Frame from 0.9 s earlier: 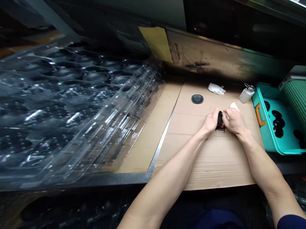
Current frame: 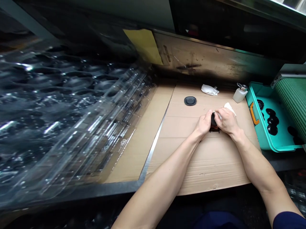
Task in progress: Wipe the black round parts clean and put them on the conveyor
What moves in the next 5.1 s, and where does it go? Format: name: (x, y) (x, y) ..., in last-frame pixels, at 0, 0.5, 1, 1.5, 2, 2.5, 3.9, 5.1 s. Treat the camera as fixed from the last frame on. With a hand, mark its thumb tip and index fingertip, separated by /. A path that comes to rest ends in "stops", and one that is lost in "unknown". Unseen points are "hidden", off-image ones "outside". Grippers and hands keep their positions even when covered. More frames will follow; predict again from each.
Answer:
black round part: (213, 120) (206, 116) (213, 120) (215, 122) (214, 121) (207, 114) (209, 114) hidden
white half-round sponge: (229, 106) (229, 106) (229, 106) (229, 106) (229, 106) (227, 108) (214, 112) (207, 114)
small crumpled white cloth: (216, 113) (222, 110) (216, 115) (221, 115) (225, 116) (247, 121) stops
left hand: (212, 109)/(216, 119) (201, 110)/(214, 113) (211, 105)/(217, 119) (215, 109)/(217, 123) (213, 109)/(218, 119) (203, 110)/(210, 105) (205, 108)/(211, 105) (202, 109)/(211, 105)
right hand: (216, 114)/(214, 116) (222, 110)/(221, 111) (217, 116)/(216, 117) (218, 116)/(218, 119) (224, 113)/(222, 115) (225, 113)/(224, 109) (212, 113)/(214, 108) (208, 114)/(213, 106)

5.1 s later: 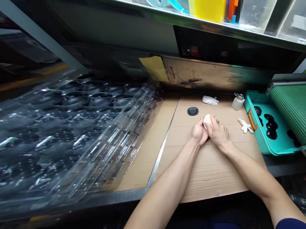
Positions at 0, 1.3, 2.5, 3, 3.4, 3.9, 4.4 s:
black round part: hidden (207, 119) (207, 124) (199, 120) (198, 121) (207, 121) (210, 124)
white half-round sponge: (207, 121) (221, 116) (211, 124) (222, 118) stops
left hand: (203, 116)/(211, 112) (201, 115)/(209, 111) (204, 117)/(212, 117) (190, 115)/(201, 112) (189, 115)/(198, 115) (208, 116)/(203, 111) (218, 124)/(208, 112)
right hand: (208, 121)/(213, 113) (221, 116)/(223, 113) (211, 124)/(208, 121) (223, 116)/(223, 113) (222, 117)/(222, 115) stops

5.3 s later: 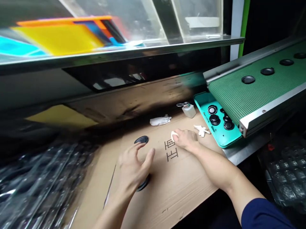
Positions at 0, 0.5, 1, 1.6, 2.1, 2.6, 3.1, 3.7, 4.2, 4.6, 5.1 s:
black round part: (248, 80) (247, 83) (195, 105) (158, 144) (153, 146) (159, 146) (159, 145) (160, 145) (160, 145) (158, 147) (164, 145)
white half-round sponge: (174, 135) hidden hidden (80, 162) (64, 181) (81, 168) (90, 160) (88, 171) (80, 160) (79, 176) (103, 175)
left hand: (154, 149)/(149, 144) (250, 82)/(246, 78) (198, 101)/(198, 100) (141, 142)/(149, 138) (136, 139)/(147, 138) (145, 142)/(154, 135) (145, 143)/(155, 136) (145, 143)/(154, 138) (145, 143)/(153, 140) (148, 142)/(153, 140) (150, 141)/(157, 139)

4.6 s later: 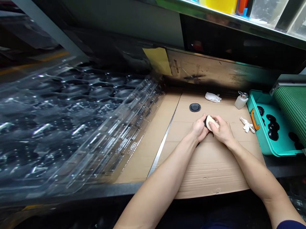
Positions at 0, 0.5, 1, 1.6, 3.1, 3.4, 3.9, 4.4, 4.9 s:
black round part: (207, 122) (211, 122) (212, 122) (209, 126) (210, 119) (211, 122) (212, 123) (212, 125) (215, 126)
white half-round sponge: (210, 122) (216, 129) (224, 123) (216, 119) (224, 118) stops
small crumpled white cloth: (247, 126) (247, 126) (247, 126) (247, 126) (247, 126) (244, 118) (223, 128) (216, 121) hidden
left hand: (206, 114)/(213, 116) (208, 114)/(215, 116) (209, 115)/(215, 117) (208, 117)/(215, 116) (206, 115)/(210, 113) (213, 123)/(214, 115) (217, 123)/(216, 119) (210, 115)/(216, 125) (214, 118)/(218, 130)
right hand: (211, 123)/(211, 119) (214, 126)/(214, 126) (217, 122)/(216, 121) (213, 119)/(215, 113) (225, 115)/(226, 115) (243, 118)/(243, 117) (220, 118)/(218, 120) (218, 122)/(216, 125) (218, 122)/(218, 125)

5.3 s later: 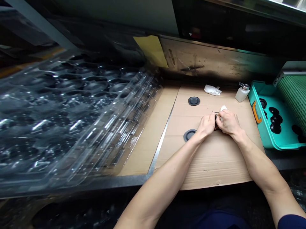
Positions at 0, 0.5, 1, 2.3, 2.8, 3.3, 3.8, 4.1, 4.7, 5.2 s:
black round part: (216, 122) (216, 122) (216, 121) (208, 115) (208, 115) (209, 113) (214, 121) (213, 120) (216, 122) (217, 122)
small crumpled white cloth: hidden hidden hidden (231, 119) (232, 119) (236, 101) (217, 116) (217, 116) (219, 116) (222, 117)
left hand: (214, 112)/(217, 125) (214, 113)/(217, 125) (215, 114)/(217, 125) (204, 110)/(214, 110) (203, 109)/(214, 110) (203, 105)/(213, 111) (212, 108)/(218, 118) (211, 109)/(217, 116) (215, 111)/(220, 123) (217, 113)/(220, 126)
right hand: (218, 117)/(217, 120) (218, 118)/(218, 120) (218, 118)/(218, 120) (231, 107)/(230, 109) (233, 106)/(232, 108) (236, 102)/(233, 102) (217, 115)/(216, 117) (217, 116)/(216, 117) (219, 117)/(218, 120) (220, 119)/(219, 122)

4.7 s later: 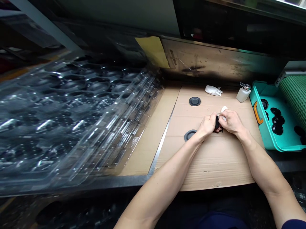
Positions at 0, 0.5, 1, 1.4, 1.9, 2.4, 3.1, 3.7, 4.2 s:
black round part: (217, 122) (218, 122) (216, 121) (207, 113) (211, 113) (214, 116) (204, 111) (209, 110) (206, 112)
white half-round sponge: (224, 109) (224, 109) (224, 109) (224, 109) (224, 109) (224, 109) (220, 110) (202, 115) (210, 116)
small crumpled white cloth: (220, 116) (223, 117) (226, 118) (241, 110) (240, 110) (240, 110) (242, 117) stops
left hand: (216, 111)/(221, 123) (218, 113)/(221, 126) (211, 111)/(219, 118) (202, 108)/(213, 109) (221, 116)/(208, 99) (222, 120)/(209, 99) (199, 107)/(204, 103) (202, 105)/(213, 102) (200, 105)/(209, 103)
right hand: (221, 117)/(219, 120) (221, 119)/(220, 122) (224, 114)/(223, 117) (239, 107)/(238, 109) (238, 108)/(238, 110) (238, 108)/(238, 109) (220, 114)/(218, 110) (207, 116)/(205, 110) (209, 119)/(206, 112)

